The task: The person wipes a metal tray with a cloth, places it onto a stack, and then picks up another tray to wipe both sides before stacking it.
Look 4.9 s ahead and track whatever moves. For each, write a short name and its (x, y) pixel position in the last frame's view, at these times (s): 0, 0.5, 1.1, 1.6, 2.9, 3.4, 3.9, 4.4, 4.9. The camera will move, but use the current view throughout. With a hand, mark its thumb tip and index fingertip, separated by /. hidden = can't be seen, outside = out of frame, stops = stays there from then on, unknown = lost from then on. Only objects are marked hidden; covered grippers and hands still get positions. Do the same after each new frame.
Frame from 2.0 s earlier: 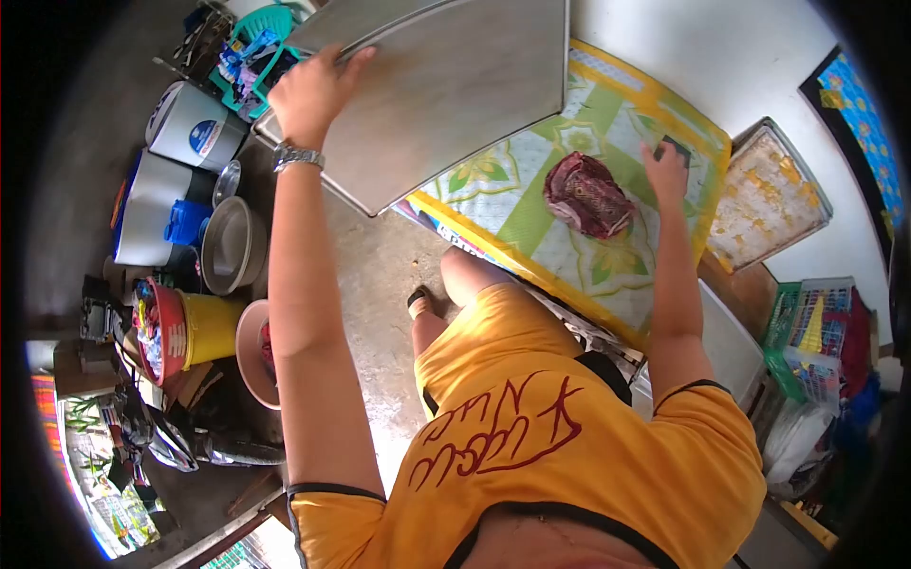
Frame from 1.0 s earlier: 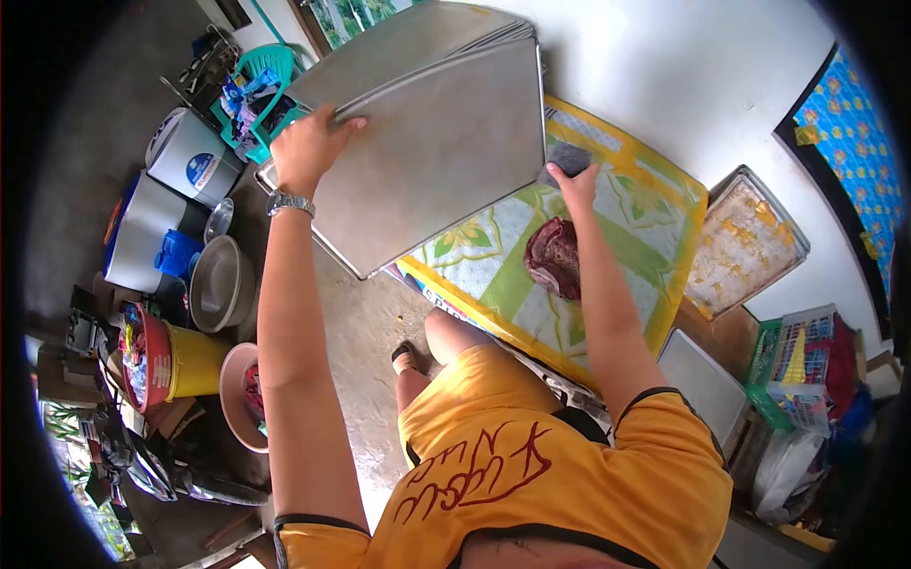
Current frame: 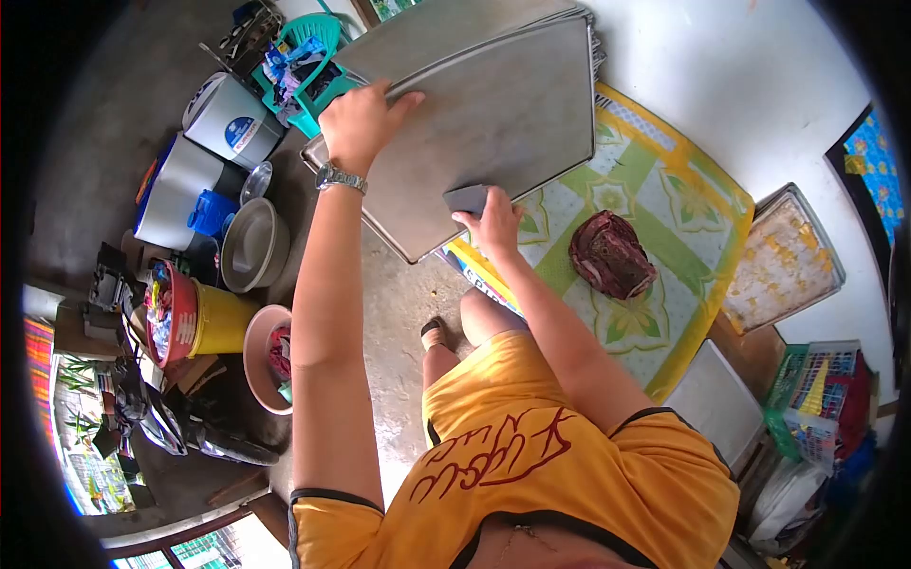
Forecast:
dark flat scraper: (468, 201) (470, 168) (419, 217) (407, 235) (592, 106) (555, 78) (598, 109) (580, 114) (553, 138)
left hand: (425, 98)/(384, 100) (428, 103)/(387, 104) (433, 98)/(393, 95) (433, 104)/(392, 103) (431, 102)/(391, 105) (419, 84)/(394, 105) (433, 98)/(396, 115) (427, 87)/(391, 104) (428, 89)/(391, 106)
right hand: (466, 207)/(500, 190) (450, 178)/(486, 168) (414, 227)/(435, 204) (405, 242)/(425, 226) (583, 92)/(612, 108) (520, 71)/(566, 75) (572, 104)/(604, 112) (554, 111)/(583, 111) (527, 140)/(557, 133)

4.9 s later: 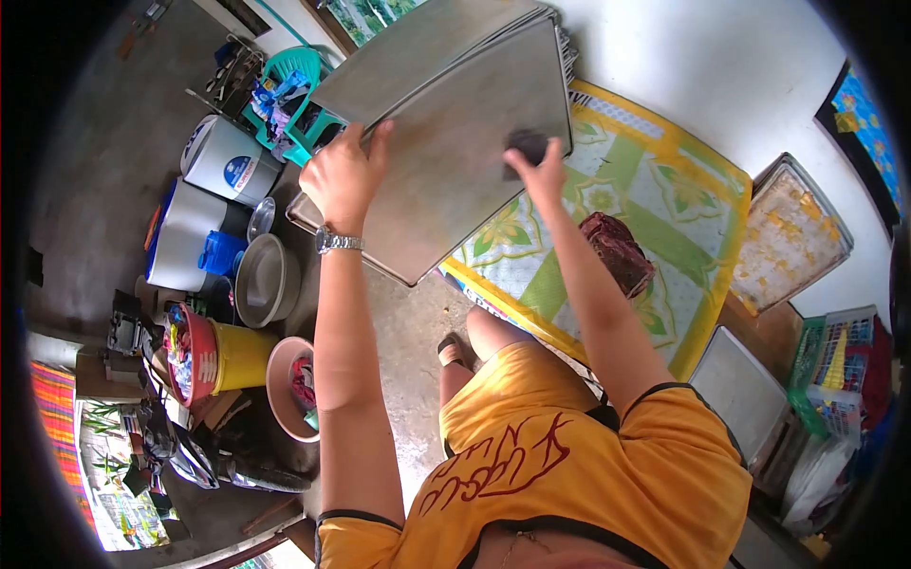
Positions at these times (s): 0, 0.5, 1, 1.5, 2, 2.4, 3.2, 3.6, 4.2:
stained metal baking tray: (448, 149) (452, 150) (454, 147) (455, 147) (451, 153) (444, 166) (434, 175) (443, 164) (435, 177)
dark flat scraper: (527, 151) (593, 142) (575, 137) (570, 137) (620, 189) stops
maroon patterned cloth: (615, 255) (615, 255) (615, 255) (615, 255) (615, 255) (572, 212) (547, 71) (535, 178) (381, 299)
right hand: (505, 155)/(535, 142) (576, 138)/(608, 134) (562, 142)/(594, 125) (554, 145)/(582, 125) (593, 208)/(635, 179) (566, 219)/(580, 188) (550, 46)/(560, 28) (547, 148)/(558, 146) (385, 279)/(395, 240)

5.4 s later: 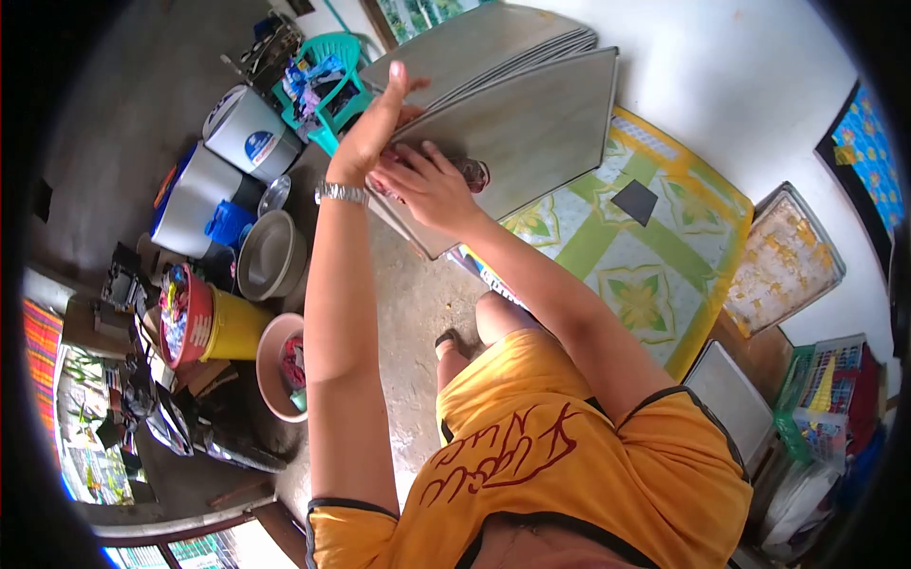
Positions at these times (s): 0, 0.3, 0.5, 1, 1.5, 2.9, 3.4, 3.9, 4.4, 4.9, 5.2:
stained metal baking tray: (498, 145) (500, 149) (507, 152) (507, 116) (489, 183) (516, 267) (507, 280) (520, 280) (521, 276) (534, 284) (544, 275)
maroon patterned cloth: (441, 175) (556, 92) (605, 101) (548, 176) (522, 250) (488, 296) (550, 243) (436, 265) (390, 287) (562, 187) (641, 194)
left hand: (394, 64)/(424, 85) (457, 116)/(433, 123) (457, 124)/(437, 126) (415, 90)/(394, 99) (435, 172)/(418, 187) (411, 319)/(441, 307) (447, 348)/(434, 327) (450, 355)/(440, 336) (358, 310)/(384, 284) (460, 317)/(431, 295) (442, 320)/(452, 314)
right hand: (400, 186)/(386, 163) (561, 80)/(577, 53) (623, 81)/(640, 73) (575, 155)/(557, 150) (538, 233)/(517, 231) (472, 308)/(479, 277) (549, 230)/(548, 203) (410, 274)/(400, 264) (371, 287)/(362, 279) (569, 161)/(574, 148) (643, 175)/(660, 170)

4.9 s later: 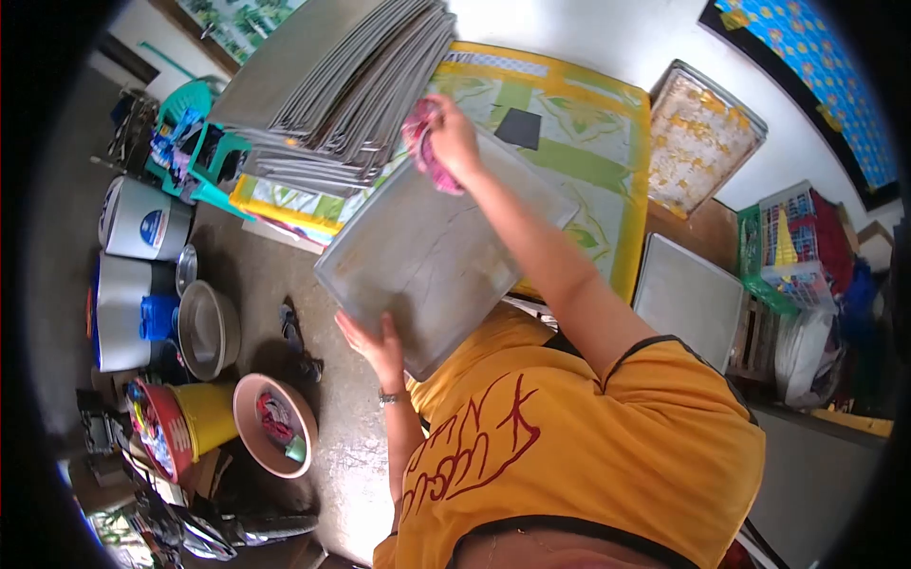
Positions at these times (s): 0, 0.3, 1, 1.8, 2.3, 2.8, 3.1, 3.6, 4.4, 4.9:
stained metal baking tray: (438, 253) (447, 239) (577, 230) (685, 295) (695, 289) (700, 296) (700, 300) (696, 287) stops
maroon patterned cloth: (431, 144) (520, 119) stops
metal baking tray: (285, 60) (285, 60) (285, 60) (285, 60) (285, 60) (285, 60) (285, 60) (285, 60) (285, 60) (302, 48)
left hand: (383, 315)/(347, 306) (368, 325)/(377, 315) (408, 272)/(416, 254) (667, 312)/(635, 283) (672, 304)/(655, 297) (654, 271)/(653, 277) (633, 256)/(631, 266) (497, 193)/(478, 188) (266, 122)/(266, 143) (254, 124)/(254, 134)
right hand: (429, 115)/(430, 99) (516, 99)/(533, 88) (662, 203)/(660, 202) (713, 332)/(713, 343) (681, 290)/(702, 291) (626, 302)/(640, 275) (630, 300)/(651, 277) (646, 201)/(641, 207) (438, 270)/(435, 231) (437, 269)/(436, 231)

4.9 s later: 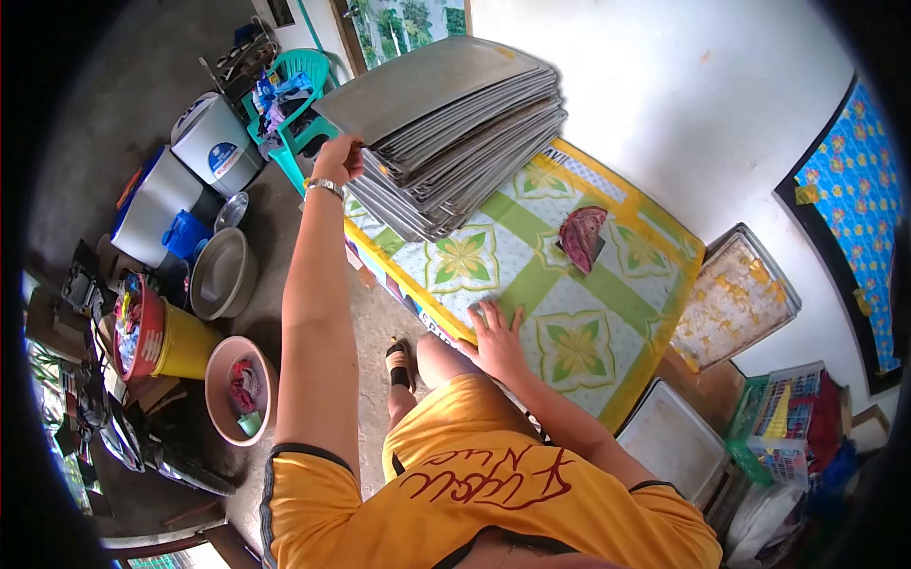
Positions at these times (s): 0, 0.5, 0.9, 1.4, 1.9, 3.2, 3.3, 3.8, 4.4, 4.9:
dark flat scraper: (591, 249) (591, 249) (591, 249) (591, 249) (584, 232) (591, 298) (561, 290) (341, 290) (337, 295) (356, 305)
maroon patterned cloth: (581, 236) (581, 236) (581, 236) (611, 206) stops
metal baking tray: (427, 84) (403, 99) (393, 215) (442, 313) (474, 346) (492, 329) (486, 328) (487, 329) stops
left hand: (360, 136)/(356, 146) (332, 152)/(334, 142) (290, 345)/(291, 312) (340, 432)/(338, 393) (384, 428)/(381, 416) (411, 374)/(406, 352) (410, 373)/(404, 351) (411, 397)/(413, 403) (412, 392)/(420, 397) (416, 395)/(424, 400)
right hand: (460, 342)/(474, 310) (463, 339)/(477, 307) (569, 268)/(589, 245) (593, 232)/(627, 224) (577, 234)/(587, 233) (581, 293)/(614, 290) (548, 288)/(582, 280) (358, 291)/(359, 280) (363, 303)/(353, 298) (375, 310)/(362, 306)

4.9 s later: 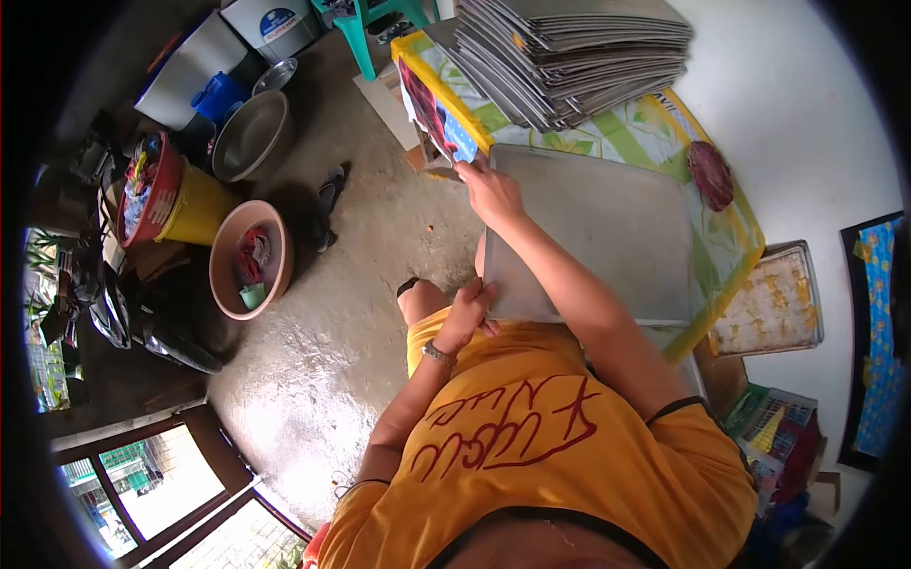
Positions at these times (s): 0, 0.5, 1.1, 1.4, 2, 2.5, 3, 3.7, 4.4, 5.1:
dark flat scraper: (453, 169) (486, 199) (463, 184) (458, 165) (383, 165) (418, 179) (414, 193) (710, 282) (700, 263) (698, 266)
metal baking tray: (587, 238) (578, 237) (567, 238) (569, 242) (551, 238) (546, 241) (543, 235) (580, 238) stops
left hand: (493, 287)/(497, 296) (488, 283)/(494, 291) (482, 281)/(490, 288) (482, 282)/(491, 288) (472, 277)/(479, 284) (462, 275)/(471, 281) (458, 276)/(468, 278) (490, 296)/(477, 267) (489, 295)/(485, 273) (483, 292)/(471, 261)
right hand: (474, 180)/(461, 172) (511, 211)/(499, 209) (510, 171)/(501, 164) (472, 145)/(475, 138) (398, 149)/(398, 138) (429, 155)/(429, 153) (447, 168)/(449, 156) (703, 273)/(729, 286) (691, 263)/(714, 264) (688, 259)/(713, 266)

